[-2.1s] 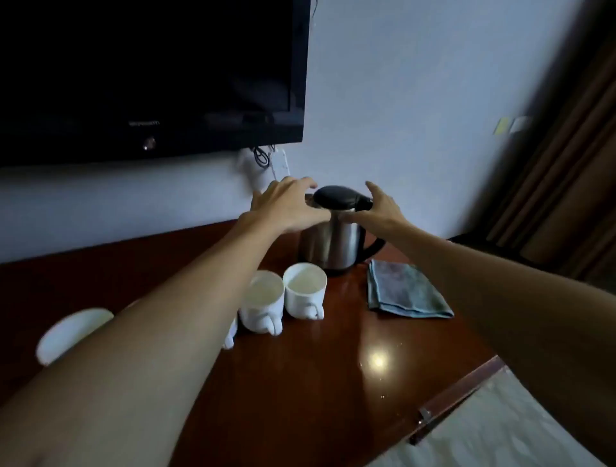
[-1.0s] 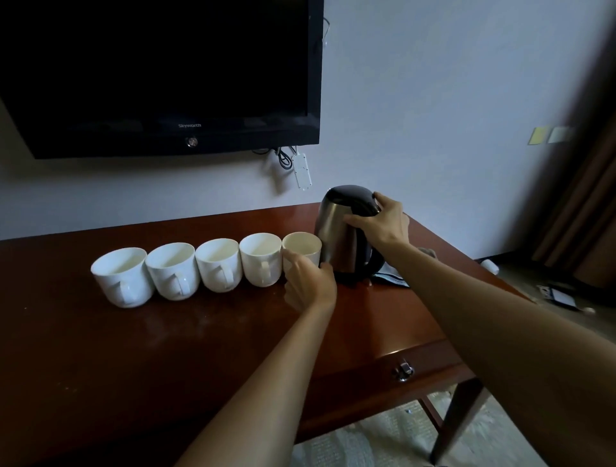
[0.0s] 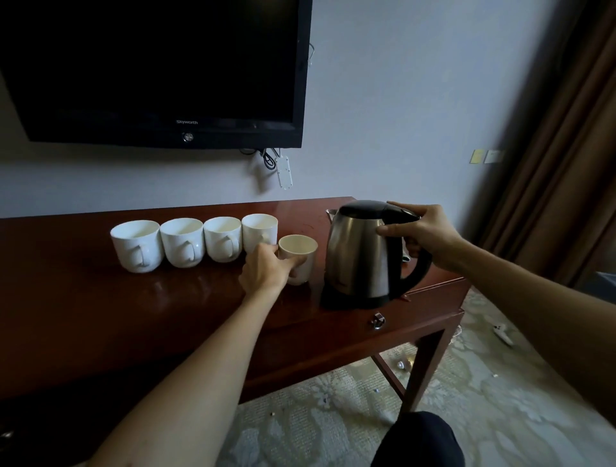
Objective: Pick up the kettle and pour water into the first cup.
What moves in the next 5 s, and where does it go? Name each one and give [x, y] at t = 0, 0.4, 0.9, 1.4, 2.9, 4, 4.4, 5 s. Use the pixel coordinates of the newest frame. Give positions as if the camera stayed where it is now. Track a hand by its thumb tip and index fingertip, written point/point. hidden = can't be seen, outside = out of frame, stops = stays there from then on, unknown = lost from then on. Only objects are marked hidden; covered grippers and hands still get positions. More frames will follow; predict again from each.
steel kettle with black handle: [366, 254] [348, 269] [332, 282] [321, 280] [343, 251] [335, 239] [331, 223] [346, 264]
white ceramic cup: [297, 259] [293, 258] [295, 257] [294, 256] [286, 259] [285, 263] [287, 263] [286, 254]
left hand: [306, 254]/[287, 257] [296, 253]/[276, 252] [292, 257]/[271, 255] [287, 256]/[268, 267] [289, 251]/[279, 252] [283, 256]/[273, 242] [289, 254]/[276, 242] [290, 251]/[274, 260]
right hand: [379, 233]/[378, 210] [366, 237]/[366, 226] [355, 241]/[361, 237] [346, 240]/[352, 235] [350, 225]/[349, 216] [354, 226]/[350, 210] [348, 225]/[344, 205] [351, 233]/[362, 230]

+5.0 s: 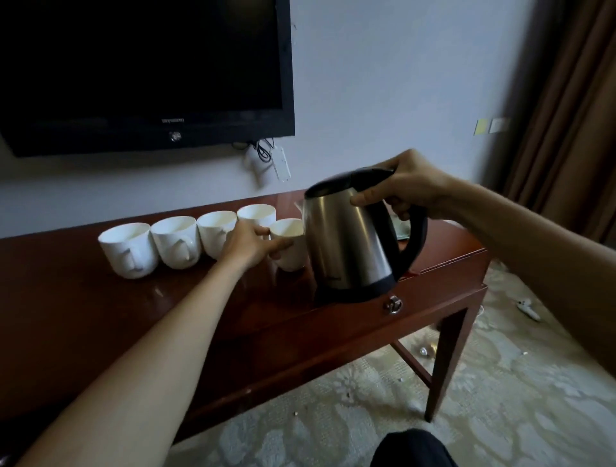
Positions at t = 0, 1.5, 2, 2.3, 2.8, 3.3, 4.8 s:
steel kettle with black handle: [350, 236] [347, 238] [349, 238] [347, 238] [342, 236] [339, 237] [333, 236]
white ceramic cup: [289, 244] [283, 251] [283, 251] [283, 252] [282, 252] [281, 252] [273, 254]
left hand: [290, 238]/[275, 249] [289, 244]/[273, 245] [289, 244]/[270, 247] [289, 245]/[269, 249] [289, 246]/[269, 250] [289, 245]/[269, 246] [278, 247]/[266, 249]
right hand: [354, 205]/[365, 201] [348, 206]/[356, 201] [353, 205]/[364, 199] [349, 205]/[363, 199] [345, 202]/[358, 195] [345, 205]/[362, 196] [334, 203]/[344, 196]

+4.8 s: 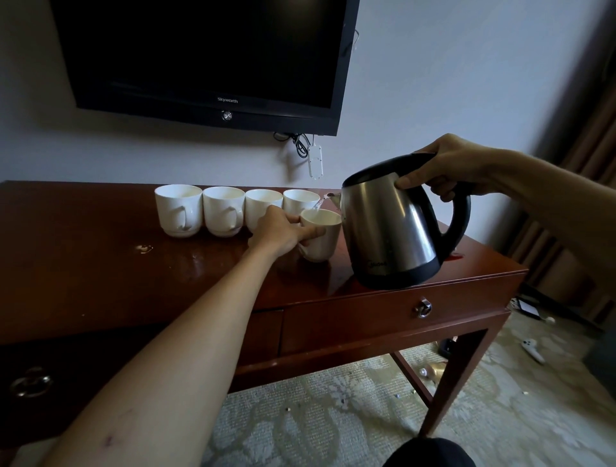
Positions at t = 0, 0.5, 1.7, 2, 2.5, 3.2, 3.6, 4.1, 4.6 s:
left hand: [331, 227]/[310, 231] [329, 228]/[309, 232] [332, 225]/[312, 228] [332, 224]/[307, 217] [324, 226]/[301, 211] stops

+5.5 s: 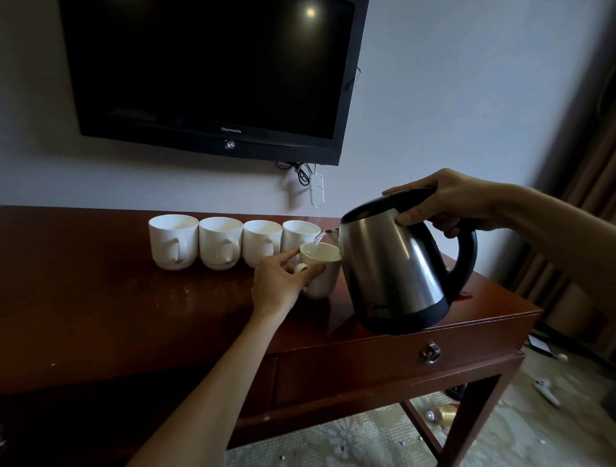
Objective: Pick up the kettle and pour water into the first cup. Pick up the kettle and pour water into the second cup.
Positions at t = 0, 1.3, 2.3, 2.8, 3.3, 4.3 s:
steel kettle with black handle: [394, 264] [394, 264] [395, 268] [401, 274] [424, 271] [425, 272]
white ceramic cup: [320, 270] [319, 269] [319, 270] [324, 268] [335, 256] [336, 247]
left hand: [326, 262]/[302, 242] [325, 263]/[301, 243] [329, 262]/[302, 243] [339, 260]/[322, 256] [352, 246]/[333, 248] [319, 253]/[294, 243]
right hand: [402, 224]/[382, 203] [401, 225]/[379, 204] [417, 237]/[401, 205] [425, 253]/[437, 211] [451, 248]/[453, 212] [446, 251]/[453, 215]

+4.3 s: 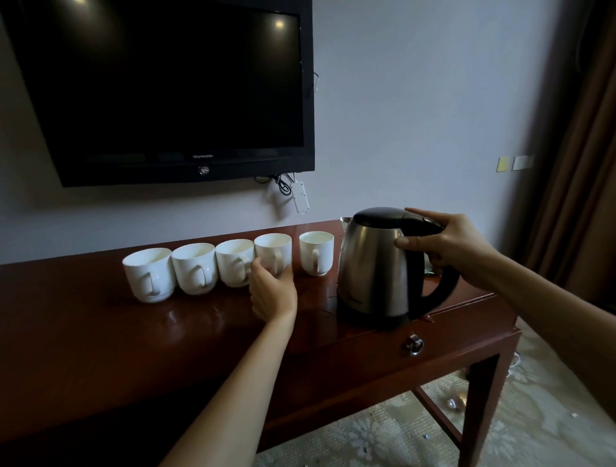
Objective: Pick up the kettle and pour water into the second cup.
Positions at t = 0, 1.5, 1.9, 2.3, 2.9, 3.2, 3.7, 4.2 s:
steel kettle with black handle: [382, 267] [343, 273] [334, 269] stops
white ceramic cup: [273, 254] [276, 283] stops
left hand: [287, 264]/[263, 258] [272, 275]/[250, 259] stops
right hand: [396, 243]/[401, 207] [347, 235]/[335, 218] [334, 230]/[319, 216] [324, 229]/[313, 219] [325, 230]/[317, 221] [324, 230]/[314, 220] [324, 229]/[315, 218] [324, 228]/[312, 215]

